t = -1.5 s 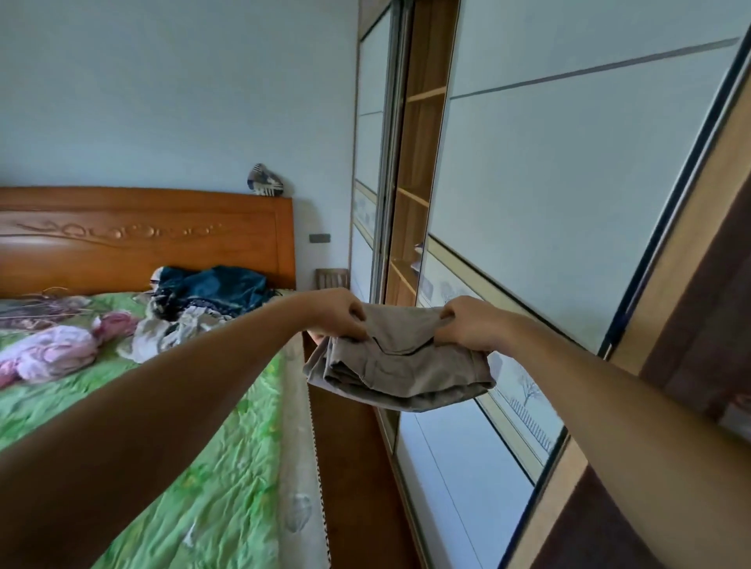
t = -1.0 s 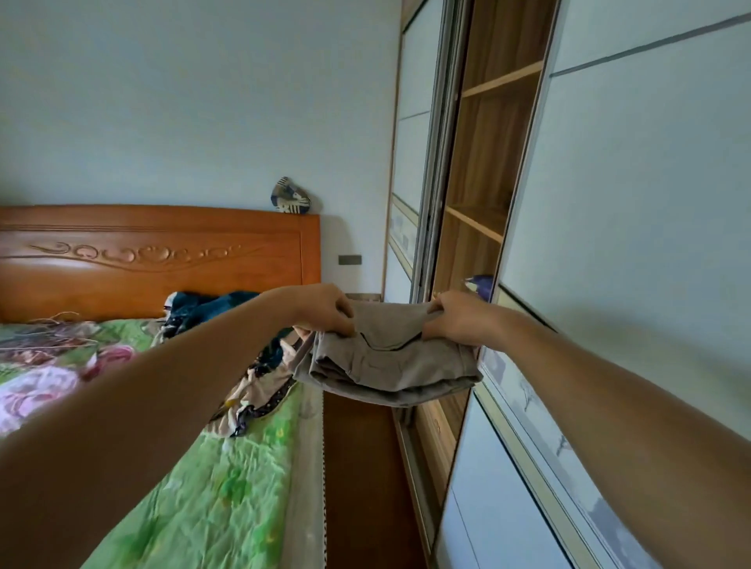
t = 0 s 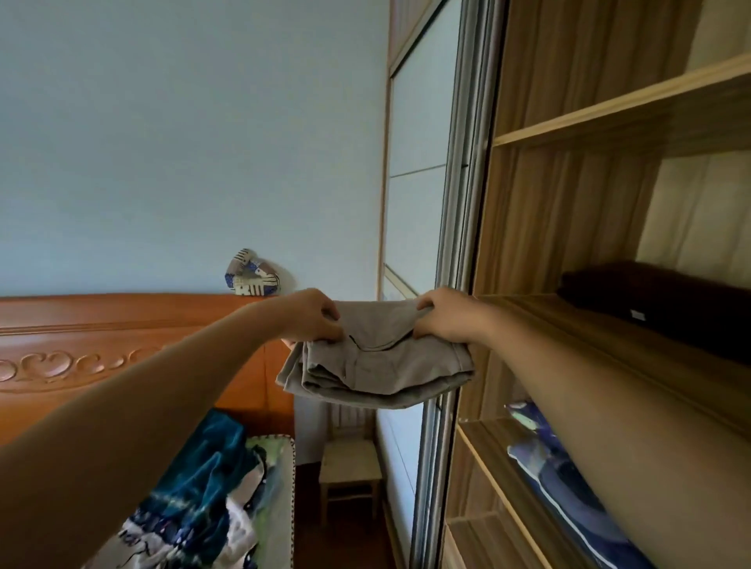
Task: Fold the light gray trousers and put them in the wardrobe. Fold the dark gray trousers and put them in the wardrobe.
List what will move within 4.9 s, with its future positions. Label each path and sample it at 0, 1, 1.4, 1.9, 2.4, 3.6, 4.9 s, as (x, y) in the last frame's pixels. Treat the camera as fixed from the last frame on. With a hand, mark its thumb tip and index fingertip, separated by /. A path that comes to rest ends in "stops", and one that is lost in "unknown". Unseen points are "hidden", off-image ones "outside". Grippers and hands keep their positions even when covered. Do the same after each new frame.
light gray folded trousers: (377, 354) (654, 343) (703, 386) (703, 389) (715, 396) (646, 352) hidden
left hand: (347, 332)/(341, 319) (622, 311)/(638, 310) (657, 347)/(684, 345) (657, 334)/(685, 332) (693, 357)/(704, 358) (628, 329)/(632, 339) unknown
right hand: (408, 330)/(411, 319) (700, 330)/(718, 328) outside (727, 343)/outside (705, 362)/outside (664, 358)/(709, 385) unknown

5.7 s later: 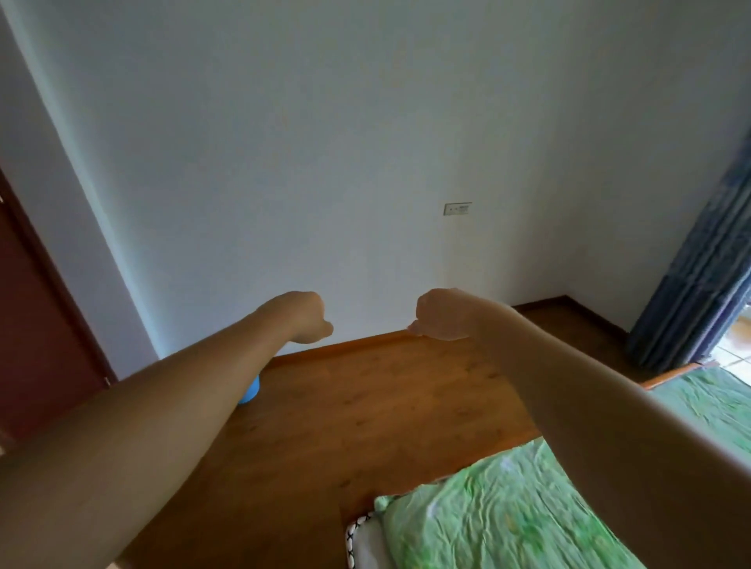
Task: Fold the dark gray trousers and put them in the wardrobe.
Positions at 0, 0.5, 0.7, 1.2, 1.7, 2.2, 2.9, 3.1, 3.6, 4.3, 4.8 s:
left hand: (324, 323)/(308, 322) (349, 252)/(343, 256) (359, 240)/(353, 244) (391, 225)/(394, 226) (498, 229)/(500, 231) (596, 221)/(598, 223) (711, 225)/(713, 228) outside outside outside outside
right hand: (409, 326)/(421, 319) (406, 265)/(415, 264) (410, 254)/(421, 254) (421, 232)/(433, 234) (524, 237)/(537, 243) (619, 232)/(631, 236) (727, 238)/(741, 244) outside outside outside outside

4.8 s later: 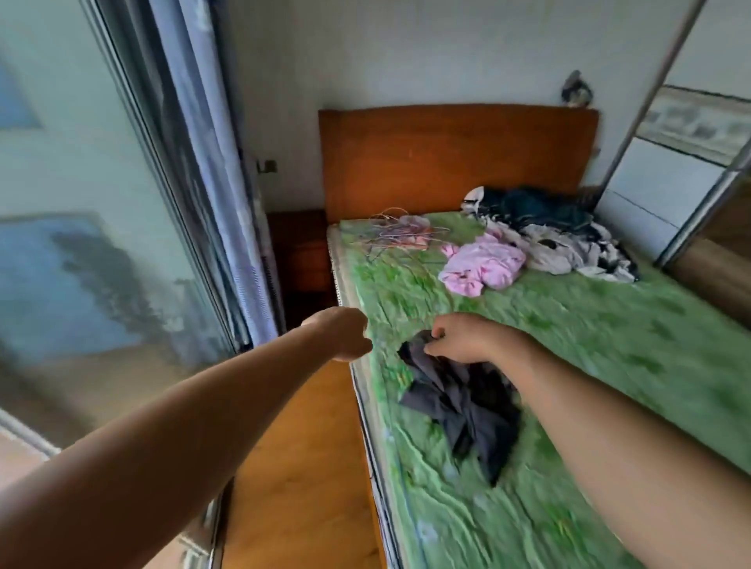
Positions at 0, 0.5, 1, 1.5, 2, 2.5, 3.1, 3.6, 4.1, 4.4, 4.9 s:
dark gray trousers: (464, 401) (464, 401) (464, 401) (464, 394) (465, 394) (539, 292) (668, 191) (689, 192) (665, 250) (650, 242) (636, 256)
left hand: (367, 339)/(361, 330) (455, 306)/(456, 298) (459, 321)/(461, 321) (453, 381)/(464, 376) (466, 368)/(468, 365) (580, 241)/(569, 243) outside outside (671, 196)/(712, 188) (721, 155)/(726, 166) (636, 181)/(645, 184)
right hand: (425, 347)/(445, 349) (512, 337)/(527, 344) (492, 342)/(504, 351) (482, 412)/(491, 408) (496, 399)/(504, 397) (609, 275)/(610, 280) (740, 152)/outside (738, 169)/(743, 175) outside (749, 125)/outside outside

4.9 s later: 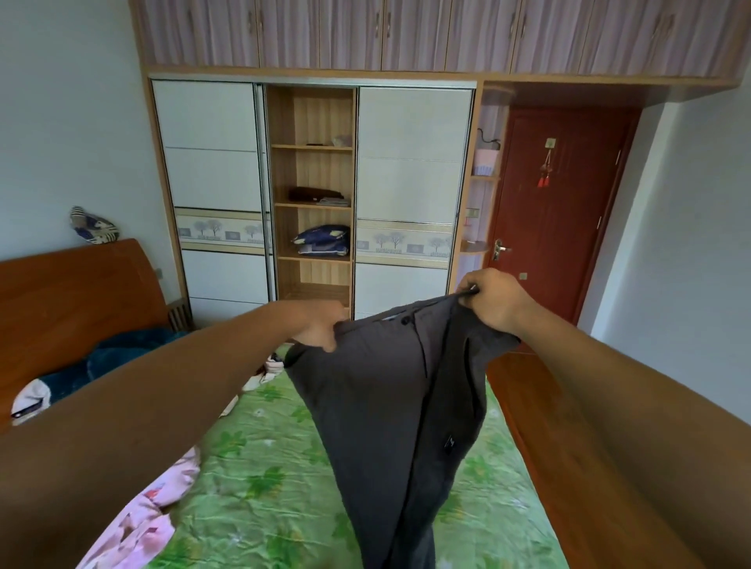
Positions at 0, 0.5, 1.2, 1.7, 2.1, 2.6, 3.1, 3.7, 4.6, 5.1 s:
dark gray trousers: (397, 422) (407, 410) (405, 418) (412, 367) (413, 352) (410, 386) (394, 397) (379, 395) (420, 359) (399, 340)
left hand: (333, 349)/(339, 346) (337, 305)/(369, 274) (336, 304)/(328, 297) (343, 225)/(332, 222) (348, 205)/(342, 200) (359, 241)/(380, 254) (392, 257)/(403, 264) (365, 251)/(380, 251) (427, 219)/(417, 213) (393, 143)/(394, 136)
right hand: (467, 295)/(458, 299) (494, 298)/(483, 282) (466, 303)/(477, 305) (484, 224)/(507, 227) (492, 212)/(497, 198) (490, 262)/(450, 271) (423, 265)/(431, 278) (459, 284)/(462, 277) (454, 211)/(449, 193) (472, 325)/(472, 341)

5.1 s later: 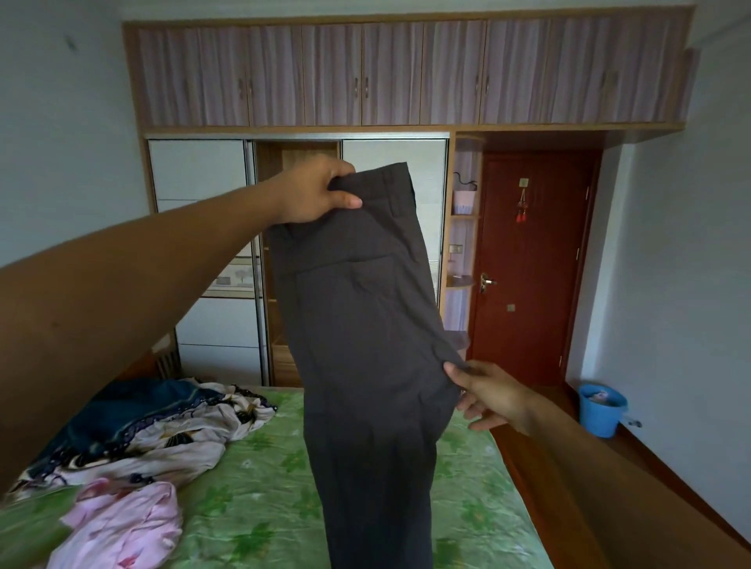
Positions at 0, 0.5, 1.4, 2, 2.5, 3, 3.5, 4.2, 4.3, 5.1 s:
dark gray trousers: (370, 381) (337, 385) (342, 419) (365, 447) (426, 504) (491, 480) outside outside outside outside
left hand: (358, 201)/(359, 195) (334, 199)/(338, 191) (294, 239)/(293, 233) (382, 256)/(367, 253) (334, 267)/(339, 241) (423, 244)/(426, 233) (392, 465)/(389, 454) (382, 562)/(373, 547) outside outside
right hand: (443, 362)/(446, 378) (420, 363)/(410, 371) (414, 382)/(407, 373) (415, 278)/(419, 254) (492, 270)/(480, 245) (575, 266)/(558, 238) (467, 474)/(464, 453) (434, 552)/(440, 553) outside outside

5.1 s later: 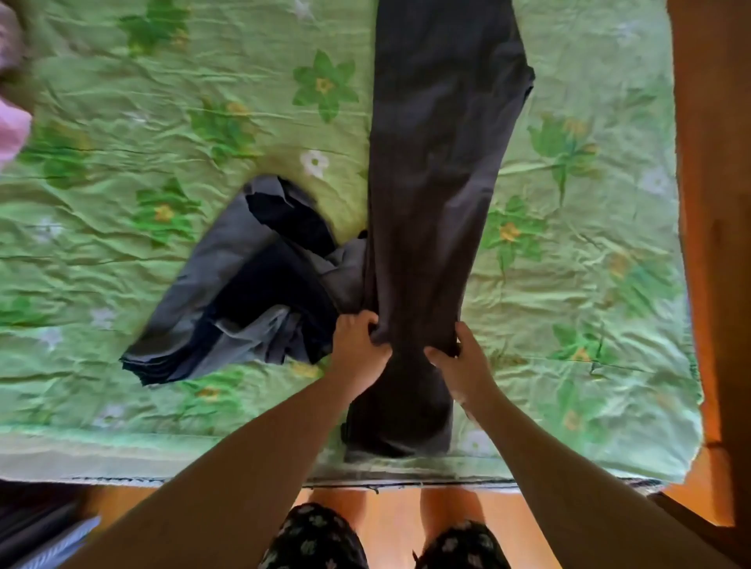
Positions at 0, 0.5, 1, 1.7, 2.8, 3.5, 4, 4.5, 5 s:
dark gray trousers: (428, 199) (445, 237) (460, 271) (462, 171) (459, 197) (453, 162) (458, 162) (467, 223) (465, 209)
left hand: (385, 345)/(378, 331) (399, 394)/(399, 390) (417, 457)/(415, 439) (395, 256)/(394, 252) (433, 331)/(430, 323) (403, 221)/(394, 227) (417, 274)/(415, 262) (419, 283)/(420, 282) (408, 154)/(394, 129)
right hand: (426, 350)/(434, 331) (454, 392)/(454, 389) (479, 464)/(475, 447) (493, 253)/(504, 251) (479, 335)/(478, 326) (482, 228)/(481, 236) (492, 286)/(486, 279) (489, 300)/(495, 302) (481, 169)/(485, 163)

